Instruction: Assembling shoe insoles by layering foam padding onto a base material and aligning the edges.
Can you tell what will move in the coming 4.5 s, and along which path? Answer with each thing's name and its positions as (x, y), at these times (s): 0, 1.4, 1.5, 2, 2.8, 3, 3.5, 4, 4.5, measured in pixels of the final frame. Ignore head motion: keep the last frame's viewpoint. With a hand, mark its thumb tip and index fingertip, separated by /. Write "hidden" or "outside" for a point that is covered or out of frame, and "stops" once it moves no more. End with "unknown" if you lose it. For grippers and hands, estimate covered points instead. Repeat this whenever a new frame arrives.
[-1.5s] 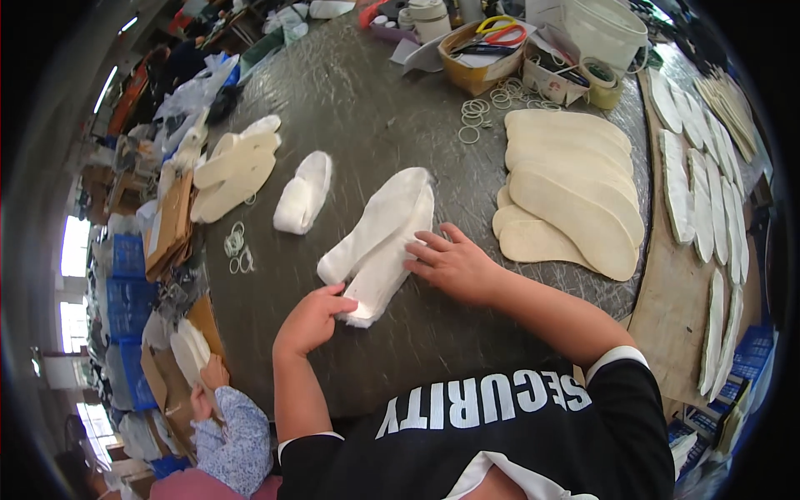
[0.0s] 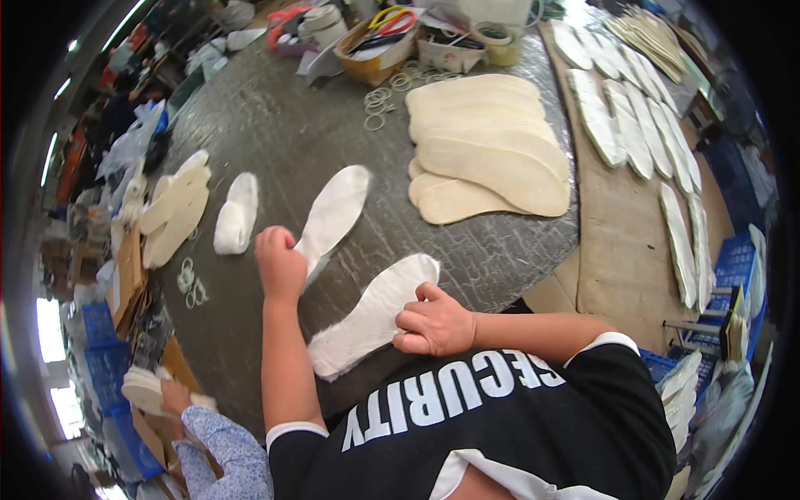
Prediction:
white fleece insole: (372, 317) (359, 297) (359, 297) (359, 297) (413, 316) (414, 318) (413, 317) (412, 313) (408, 302)
beige foam insole marked 6: (494, 169) (497, 160) (499, 164) (499, 123) (380, 316) (382, 314) (383, 314) (386, 313) (378, 318)
left hand: (283, 248)/(286, 244) (473, 204)/(475, 185) (475, 206)/(472, 186) (464, 181)/(455, 152) (373, 366)/(355, 313) stops
right hand: (411, 341)/(409, 339) (510, 157)/(502, 157) (513, 144)/(505, 144) (524, 111)/(506, 108) (441, 287)/(423, 281) (442, 288)/(423, 282) (441, 290)/(421, 284) (441, 290)/(420, 285) (436, 298)/(424, 272)

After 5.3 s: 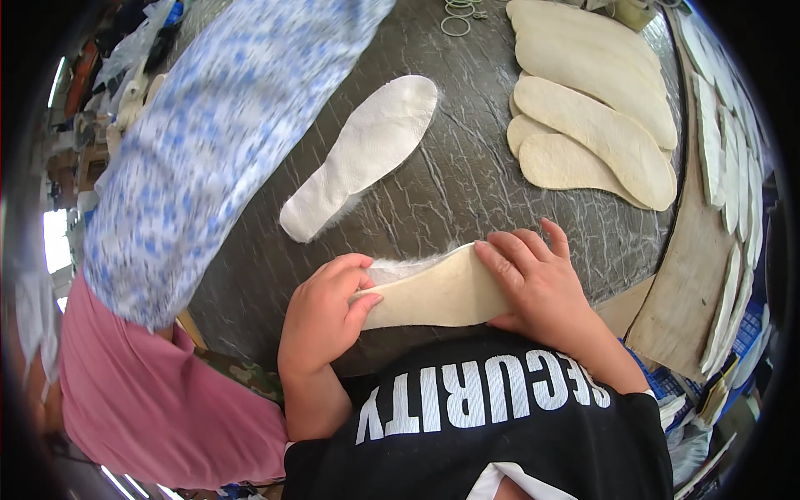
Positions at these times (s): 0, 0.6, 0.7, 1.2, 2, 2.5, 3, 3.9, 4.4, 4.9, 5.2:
white fleece insole: (412, 267) (438, 252) (437, 248) (433, 243) (428, 247) (426, 247) (428, 249) (433, 244) (433, 296) (449, 295) (476, 302)
beige foam insole marked 6: (444, 294) (468, 283) (469, 279) (486, 268) (487, 277) (485, 276) (490, 272) (482, 268) (480, 269) (461, 275) (479, 291)
left hand: (373, 299)/(363, 287) (402, 271)/(393, 269) (406, 267)/(397, 265) (374, 255)/(377, 247) (391, 270)/(394, 270) (392, 275)/(399, 272) (399, 282)/(404, 281) (403, 289)/(400, 265) (392, 254)/(391, 257) (353, 239)/(362, 232) (424, 313)/(415, 301)
right hand: (501, 321)/(480, 248) (522, 319)/(518, 246) (517, 319)/(512, 247) (469, 307)/(447, 262) (457, 309)/(430, 270) (458, 310)/(428, 266) (460, 307)/(432, 263) (449, 301)/(432, 244) (454, 251)/(460, 242) (508, 297)/(457, 253) (521, 322)/(459, 287)

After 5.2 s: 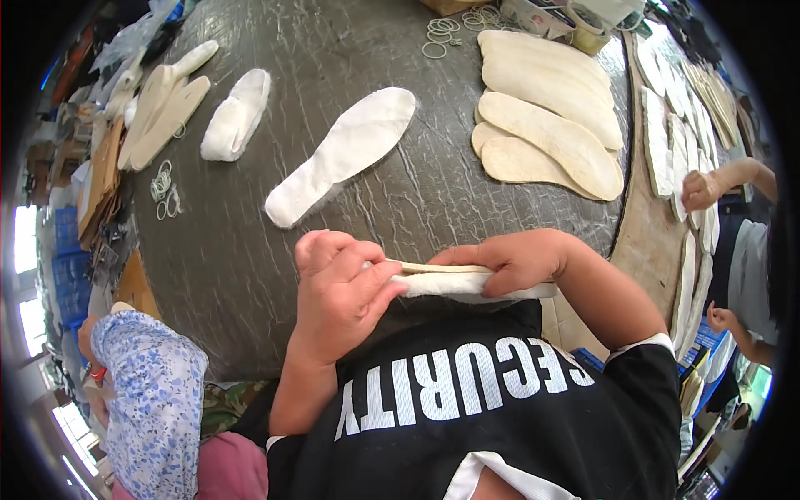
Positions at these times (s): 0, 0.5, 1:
white fleece insole: (444, 286) (458, 295) (459, 293)
left hand: (397, 289)/(390, 273) (402, 292)/(403, 286) (391, 288)/(395, 279)
right hand: (488, 296)/(427, 270) (489, 302)/(428, 279) (421, 275)/(414, 270)

